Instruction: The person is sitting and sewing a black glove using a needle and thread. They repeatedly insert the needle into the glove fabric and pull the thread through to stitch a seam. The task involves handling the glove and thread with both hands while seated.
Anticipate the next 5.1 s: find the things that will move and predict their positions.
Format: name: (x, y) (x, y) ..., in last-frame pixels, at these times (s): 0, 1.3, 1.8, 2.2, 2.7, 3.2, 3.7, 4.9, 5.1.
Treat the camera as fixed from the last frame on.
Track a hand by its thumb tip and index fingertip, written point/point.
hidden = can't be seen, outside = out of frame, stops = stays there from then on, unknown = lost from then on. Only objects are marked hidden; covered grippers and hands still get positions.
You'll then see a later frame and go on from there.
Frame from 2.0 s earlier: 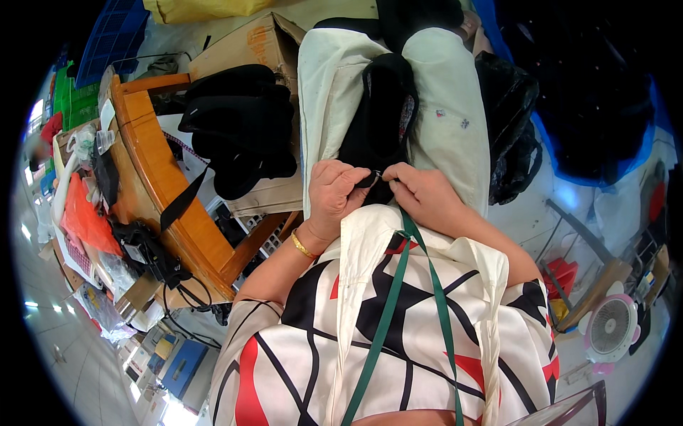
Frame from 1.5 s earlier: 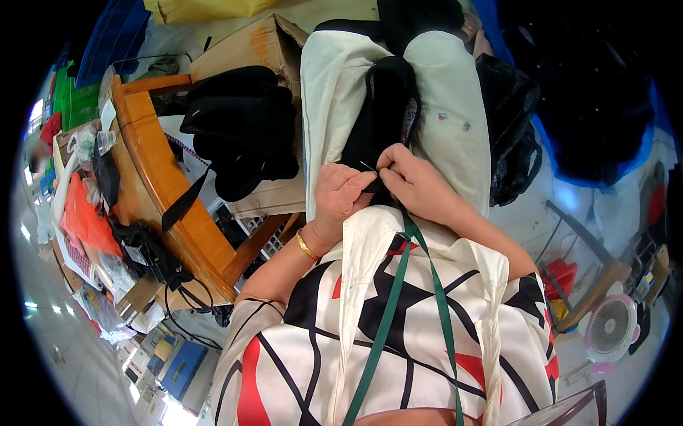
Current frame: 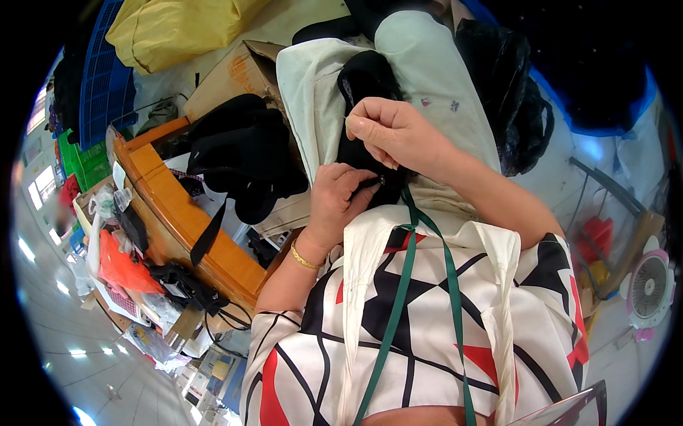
black fabric shoe: (371, 106) (325, 117) (341, 151) (339, 153) (352, 145) (344, 156) (342, 143) (334, 147) (329, 150)
sewing needle with black thread: (347, 119) (363, 113) (350, 120) (339, 119) (369, 137) (356, 167) (358, 146) (324, 128) (319, 131)
left hand: (372, 189)/(372, 176) (300, 170)/(280, 162) (291, 99)/(304, 80) (302, 96)/(294, 122) (316, 91)/(308, 108) (365, 121)/(315, 114) (311, 115)/(303, 116) (307, 119)/(308, 125) (304, 119)/(305, 127)
right hand: (350, 124)/(355, 140) (373, 115)/(369, 122) (344, 130)/(360, 117) (341, 147)/(360, 143) (369, 146)/(390, 155) (354, 176)/(360, 169) (361, 132)/(355, 121) (336, 135)/(339, 129) (330, 136)/(332, 131)

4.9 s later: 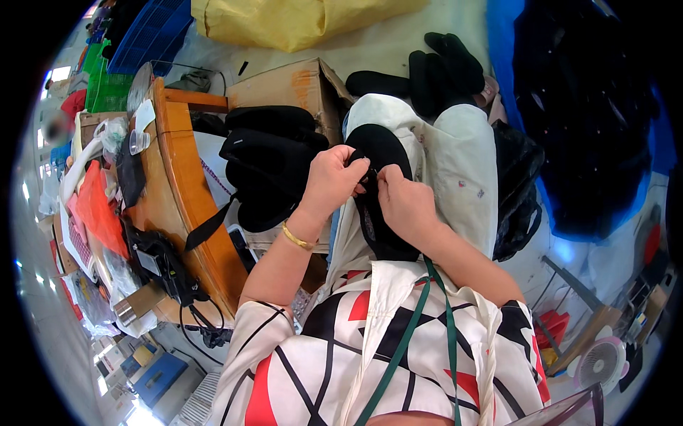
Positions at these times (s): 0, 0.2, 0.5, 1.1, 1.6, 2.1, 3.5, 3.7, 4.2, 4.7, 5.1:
black fabric shoe: (379, 194) (376, 196) (377, 196) (378, 195) (379, 196) (388, 197) (391, 183) (388, 207) (407, 257) (403, 254) (403, 253)
sewing needle with black thread: (376, 175) (373, 176) (374, 174) (373, 171) (367, 159) (392, 133) (424, 154) (439, 189) (458, 237) (434, 246) (425, 224)
left hand: (367, 161)/(364, 166) (366, 160)/(363, 167) (366, 161)/(364, 167) (366, 160)/(366, 169) (367, 161)/(369, 165) (374, 161)/(369, 165) (385, 147)/(395, 128) (397, 168)/(414, 156) (416, 222)/(434, 212) (425, 236)/(414, 235) (417, 228)/(411, 229)
right hand: (384, 185)/(388, 181) (380, 184)/(385, 180) (384, 183)/(387, 179) (385, 178)/(386, 174) (376, 165)/(380, 161) (395, 128)/(390, 143) (420, 172)/(441, 185) (439, 200)/(457, 219) (453, 254)/(465, 260) (442, 253)/(441, 252) (442, 229)/(441, 229)

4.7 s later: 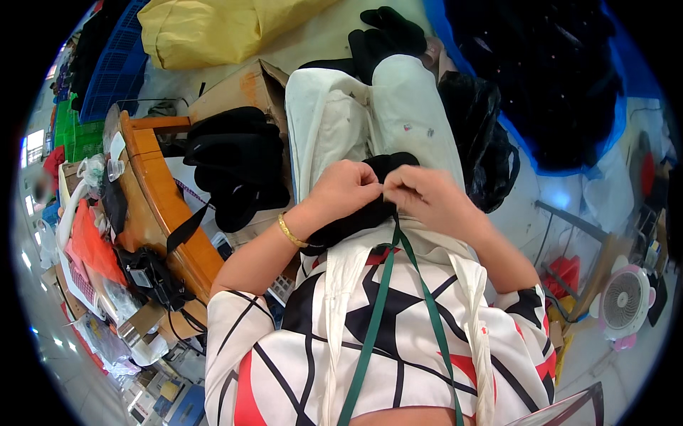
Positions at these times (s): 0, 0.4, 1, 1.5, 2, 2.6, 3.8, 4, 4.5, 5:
black fabric shoe: (361, 209) (359, 207) (358, 208) (362, 206) (372, 199) (361, 200) stops
sewing needle with black thread: (383, 189) (377, 175) (373, 174) (386, 154) (415, 148) (411, 151) (402, 237) (403, 238) (399, 240) (383, 192)
metal thread snips: hidden hidden hidden hidden hidden hidden (433, 205) (416, 193) (404, 183) (402, 194)
left hand: (380, 187)/(371, 190) (371, 182)/(366, 185) (370, 182)/(367, 186) (374, 182)/(362, 185) (383, 177)/(364, 175) (408, 165)/(410, 172) (396, 245)/(390, 248) (395, 245)/(389, 248) (392, 244)/(386, 246) (375, 194)/(386, 204)
right hand: (394, 194)/(393, 193) (397, 177)/(395, 176) (382, 171)/(383, 168) (396, 157)/(397, 157) (419, 130)/(420, 136) (422, 117)/(417, 119) (430, 215)/(426, 199) (413, 202)/(417, 187) (402, 189)/(414, 187) (390, 193)/(388, 183)

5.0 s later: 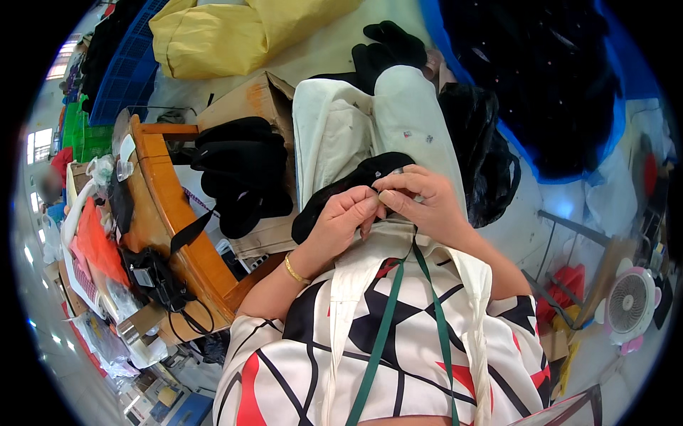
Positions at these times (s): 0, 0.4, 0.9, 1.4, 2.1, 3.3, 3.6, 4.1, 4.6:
black fabric shoe: (348, 189) (359, 191) (336, 185) (298, 195) (347, 146) hidden hidden hidden hidden
sewing needle with black thread: (379, 196) (401, 180) (338, 167) hidden hidden (251, 206) (298, 246) hidden hidden
left hand: (371, 198)/(382, 208) (371, 190)/(363, 196) (354, 185)/(358, 178) (359, 198)/(349, 184) (366, 183)/(354, 178) (246, 198)/(260, 210) (280, 227)/(292, 239) (316, 240)/(313, 238) (311, 232)/(310, 233)
right hand: (386, 196)/(384, 187) (435, 145)/(428, 149) (389, 160)/(400, 150) (352, 187)/(360, 167) (380, 183)/(392, 186) (442, 77)/(434, 91) (419, 89)/(420, 99) (416, 90)/(417, 98) (410, 94)/(413, 99)

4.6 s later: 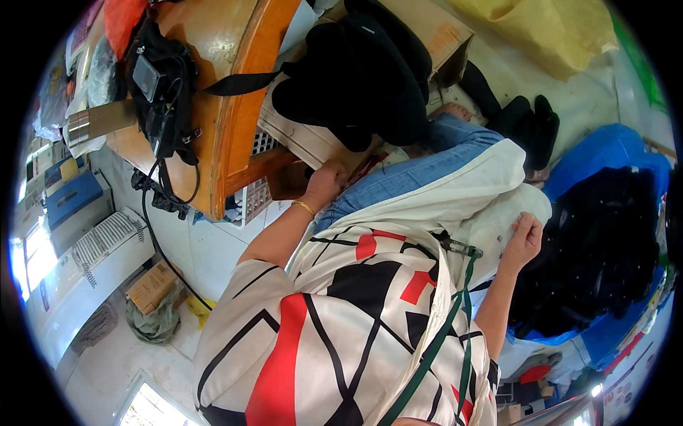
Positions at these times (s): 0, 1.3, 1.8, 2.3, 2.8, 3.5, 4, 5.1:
sewing needle with black thread: hidden (467, 168) (492, 185) (483, 191) (493, 206) (490, 203) (482, 197) (474, 210)
left hand: (345, 172)/(342, 171) (450, 163)/(450, 162) (478, 190)/(466, 213) (479, 176)/(478, 177) (487, 218)/(483, 219) (483, 203)/(483, 204) (480, 192)/(475, 190) (474, 203)/(462, 219)
right hand: (527, 216)/(522, 216) (481, 181)/(473, 183) (512, 176)/(503, 177) (503, 206)/(494, 201) (506, 209)/(496, 202) (502, 207)/(495, 205) (498, 204)/(489, 204) (484, 201)/(480, 208)

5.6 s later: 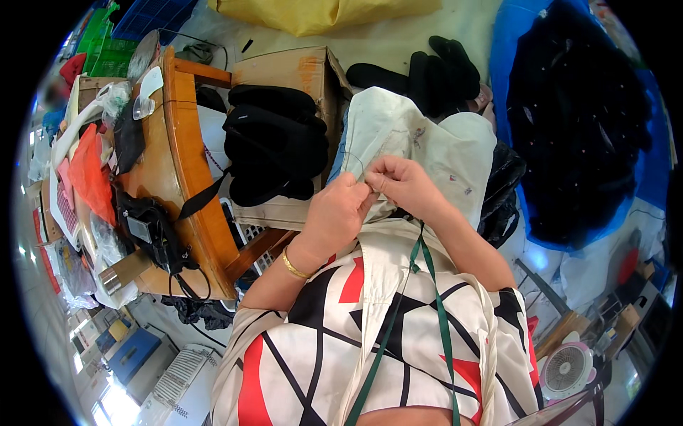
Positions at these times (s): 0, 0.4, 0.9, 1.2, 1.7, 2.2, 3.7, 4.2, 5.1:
sewing needle with black thread: (363, 179) (377, 169) (369, 175) (370, 177) (372, 170) (369, 166) (280, 165) (285, 173) (311, 178)
left hand: (373, 199)/(366, 194) (373, 171)/(372, 170) (356, 153)/(361, 156) (363, 159)/(365, 163) (359, 156)/(366, 162) (358, 154)/(368, 159) (260, 164)/(264, 165) (269, 171)/(273, 173) (288, 190)/(289, 197)
right hand: (367, 176)/(369, 181) (381, 179)/(384, 175) (385, 186)/(387, 186) (385, 177)/(389, 175) (387, 174)/(391, 170) (377, 176)/(381, 176) (378, 133)/(383, 139) (335, 136)/(332, 123) (392, 94)/(392, 98)

